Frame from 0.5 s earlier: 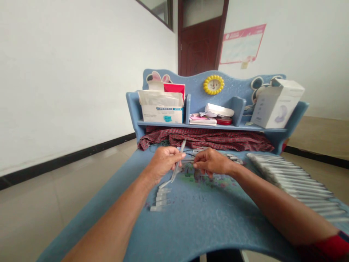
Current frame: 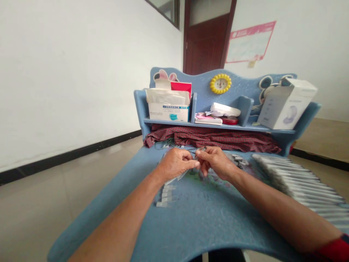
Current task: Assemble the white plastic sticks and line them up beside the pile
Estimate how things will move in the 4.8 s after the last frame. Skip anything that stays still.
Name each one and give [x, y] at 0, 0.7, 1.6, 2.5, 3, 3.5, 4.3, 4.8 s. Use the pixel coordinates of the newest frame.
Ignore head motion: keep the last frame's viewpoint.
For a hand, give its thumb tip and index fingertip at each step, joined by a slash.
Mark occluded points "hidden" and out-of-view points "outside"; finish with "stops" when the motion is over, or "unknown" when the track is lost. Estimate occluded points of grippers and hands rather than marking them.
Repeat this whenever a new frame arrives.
translucent white plastic pen tube: [189, 166] [199, 156] [199, 147] [198, 144] [217, 153] [272, 152] hidden hidden
left hand: [196, 163]/[191, 168] [182, 171]/[182, 175] [190, 154]/[189, 159] [191, 150]/[188, 156] [198, 155]/[190, 163] [195, 161]/[189, 167] [180, 171]/[178, 174] [181, 167]/[178, 170]
right hand: [196, 152]/[199, 162] [207, 141]/[209, 152] [209, 138]/[209, 146] [209, 136]/[210, 130] [232, 152]/[226, 152] [295, 160]/[284, 160] [235, 173]/[232, 173] [215, 160]/[216, 158]

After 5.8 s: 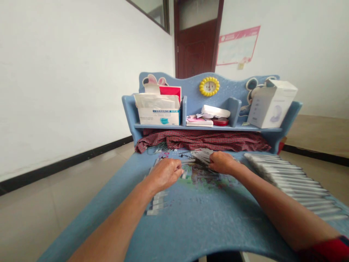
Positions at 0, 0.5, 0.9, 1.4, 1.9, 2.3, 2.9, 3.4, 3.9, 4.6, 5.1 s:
translucent white plastic pen tube: hidden hidden hidden [180, 167] [182, 168] [186, 172] [169, 150] [167, 149] [180, 156] [181, 159] [182, 162]
left hand: [183, 172]/[178, 176] [190, 173]/[194, 170] [177, 169]/[178, 171] [175, 169]/[175, 172] [175, 170]/[175, 173] [181, 178]/[182, 182] [174, 151]/[175, 149] [170, 156]/[172, 156] [181, 165]/[182, 169] [181, 167]/[184, 169] [184, 169]/[186, 172]
right hand: [210, 166]/[213, 165] [199, 173]/[203, 177] [210, 171]/[208, 172] [213, 168]/[211, 172] [211, 169]/[210, 173] [206, 166]/[205, 169] [186, 155]/[187, 156] [180, 154]/[180, 155] [189, 146]/[192, 149] [189, 149]/[192, 152] [190, 152]/[194, 156]

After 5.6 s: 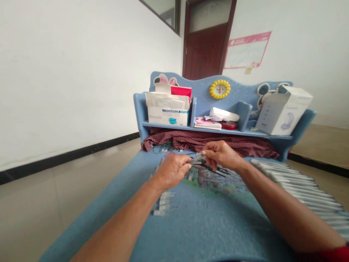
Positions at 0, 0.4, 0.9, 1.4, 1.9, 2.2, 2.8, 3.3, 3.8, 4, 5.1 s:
translucent white plastic pen tube: [193, 161] [182, 160] [184, 156] [187, 156] [193, 163] [203, 169] [211, 178] [209, 181] [212, 178] stops
small black pen plug: hidden hidden hidden hidden hidden [229, 163] [225, 164] [224, 165] [224, 170] [223, 171] [223, 173]
left hand: [190, 167]/[191, 172] [187, 164]/[186, 169] [186, 160]/[187, 163] [189, 162]/[189, 162] [193, 171]/[195, 171] [203, 177]/[204, 179] [212, 184]/[213, 189] [214, 184]/[214, 190] [213, 186]/[211, 191] [212, 185]/[210, 190] [209, 187]/[208, 188]
right hand: [200, 153]/[204, 158] [203, 150]/[205, 152] [185, 155]/[186, 155] [218, 162]/[220, 161] [241, 169]/[239, 170] [232, 164]/[229, 165] [229, 165]/[224, 164] [228, 166]/[222, 164] [226, 171]/[225, 173] [225, 174]/[224, 175] [224, 177]/[221, 177]

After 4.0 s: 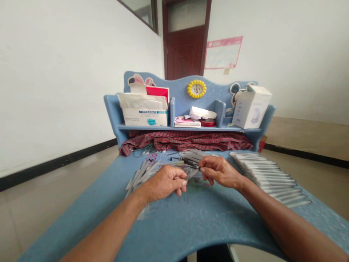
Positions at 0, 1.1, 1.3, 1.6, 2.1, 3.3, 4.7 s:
translucent white plastic pen tube: [189, 176] [188, 176] [189, 177] [189, 177] [190, 178] [188, 183] [173, 192]
left hand: [189, 183]/[188, 188] [187, 185]/[187, 186] [187, 186]/[187, 188] [187, 186]/[187, 188] [187, 187]/[186, 190] [183, 187]/[184, 181] [150, 197]/[149, 196]
right hand: [201, 171]/[201, 172] [200, 174]/[199, 174] [199, 169]/[205, 181] [199, 168]/[205, 180] [197, 174]/[202, 179] [196, 181]/[205, 187] [194, 192]/[199, 195]

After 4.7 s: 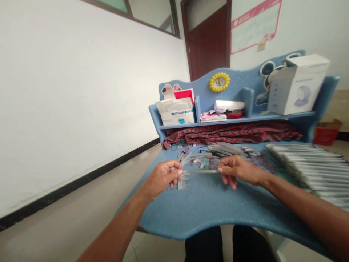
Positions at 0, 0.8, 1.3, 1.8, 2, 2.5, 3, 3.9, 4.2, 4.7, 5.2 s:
translucent white plastic pen tube: [200, 172] [202, 168] [203, 170] [230, 152] [238, 147] [287, 141] hidden hidden hidden hidden hidden
left hand: [184, 173]/[183, 173] [191, 159]/[188, 162] [191, 162]/[188, 166] [192, 157]/[192, 163] [190, 157]/[191, 163] [195, 162]/[194, 167] [195, 161]/[193, 167] [196, 167]/[198, 158] [195, 167]/[199, 165] [192, 166]/[196, 162] [194, 169]/[199, 168]
right hand: [218, 173]/[223, 177] [213, 174]/[222, 181] [211, 177]/[218, 183] unknown

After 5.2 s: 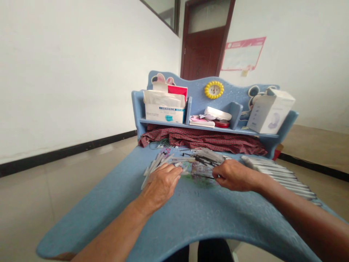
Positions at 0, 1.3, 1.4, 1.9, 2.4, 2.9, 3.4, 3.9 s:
translucent white plastic pen tube: [183, 172] [172, 160] [171, 159] [174, 161] [173, 162] [173, 163] [174, 164] [175, 166]
left hand: [178, 176]/[183, 175] [173, 165]/[173, 155] [173, 164]/[173, 155] [173, 165]/[175, 158] [171, 166]/[175, 161] [172, 167]/[177, 162] [173, 168]/[177, 164] [175, 169]/[179, 167]
right hand: [218, 178]/[219, 182] [204, 160]/[203, 162] [198, 157]/[196, 159] [196, 149]/[194, 150] [184, 154]/[183, 154] [182, 159]/[183, 162] stops

